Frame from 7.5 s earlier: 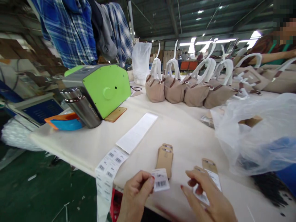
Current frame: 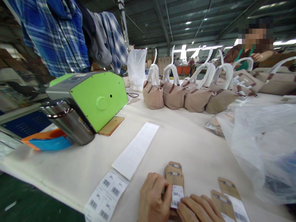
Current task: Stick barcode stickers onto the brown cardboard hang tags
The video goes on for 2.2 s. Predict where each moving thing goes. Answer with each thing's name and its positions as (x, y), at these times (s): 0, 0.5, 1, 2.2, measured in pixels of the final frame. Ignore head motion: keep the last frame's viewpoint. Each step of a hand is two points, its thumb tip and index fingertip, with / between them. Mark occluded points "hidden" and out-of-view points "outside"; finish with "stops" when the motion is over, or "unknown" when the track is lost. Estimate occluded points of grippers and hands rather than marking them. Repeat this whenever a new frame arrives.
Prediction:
brown cardboard hang tag: (175, 188) (175, 191) (175, 192) (175, 194)
left hand: (165, 183)/(168, 192) (166, 184)/(167, 191) (166, 185)/(167, 186) (166, 185)/(167, 185)

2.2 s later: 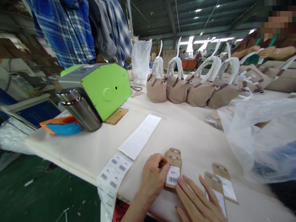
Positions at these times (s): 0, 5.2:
white barcode sticker: (173, 176) (212, 176)
brown cardboard hang tag: (173, 171) (211, 172)
left hand: (166, 165)/(166, 165) (167, 172)/(169, 169)

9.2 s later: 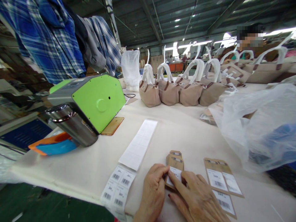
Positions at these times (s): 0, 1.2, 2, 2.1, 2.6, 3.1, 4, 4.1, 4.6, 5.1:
brown cardboard hang tag: (215, 175) (215, 175) (215, 175) (215, 175) (215, 175) (215, 175) (222, 170) (226, 170) (228, 173) (228, 173)
white barcode sticker: (174, 176) (177, 180) (196, 198) (204, 201) (209, 205) (204, 200) (231, 195) (234, 194) (250, 192) (250, 192)
brown cardboard hang tag: (175, 171) (178, 175) (200, 191) (208, 194) (212, 197) (205, 192) (237, 185) (242, 185) (249, 186) (249, 186)
brown cardboard hang tag: hidden hidden (194, 176) (194, 176) (194, 176) (194, 176) (194, 176) (194, 176) (194, 176) (200, 184)
left hand: (162, 177)/(174, 171) (170, 178)/(171, 170) (189, 189)/(184, 186) (188, 188)/(185, 186) (203, 195)/(200, 200) (191, 188)/(188, 193) (171, 170)/(170, 173) (172, 171)/(171, 174) (171, 177)/(172, 183) (182, 183)/(181, 191)
right hand: (175, 194)/(169, 176) (184, 192)/(183, 173) (197, 186)/(193, 191) (203, 185)/(201, 197) (208, 193)/(200, 193) (203, 199)/(204, 204) (212, 190)/(203, 177) (221, 192)/(210, 178) (201, 187)/(193, 175) (202, 185)/(199, 182)

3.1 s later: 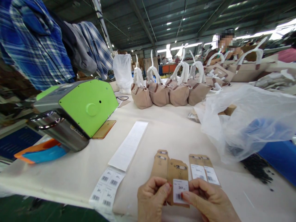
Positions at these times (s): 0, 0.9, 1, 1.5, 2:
brown cardboard hang tag: (197, 168) (201, 163) (204, 163) (201, 165) (201, 165)
white barcode sticker: (181, 191) (204, 184) (206, 184) (219, 180) (219, 180)
brown cardboard hang tag: (179, 183) (210, 175) (214, 175) (218, 175) (218, 175)
brown cardboard hang tag: (160, 168) (160, 168) (160, 168) (160, 168) (167, 175)
left hand: (170, 182)/(168, 187) (155, 168)/(155, 170) (156, 168)/(156, 171) (155, 174)/(157, 180) (160, 177)/(161, 185)
right hand: (181, 190)/(184, 195) (193, 183)/(186, 171) (201, 184)/(192, 172) (181, 180)/(176, 170) (178, 178)/(177, 175)

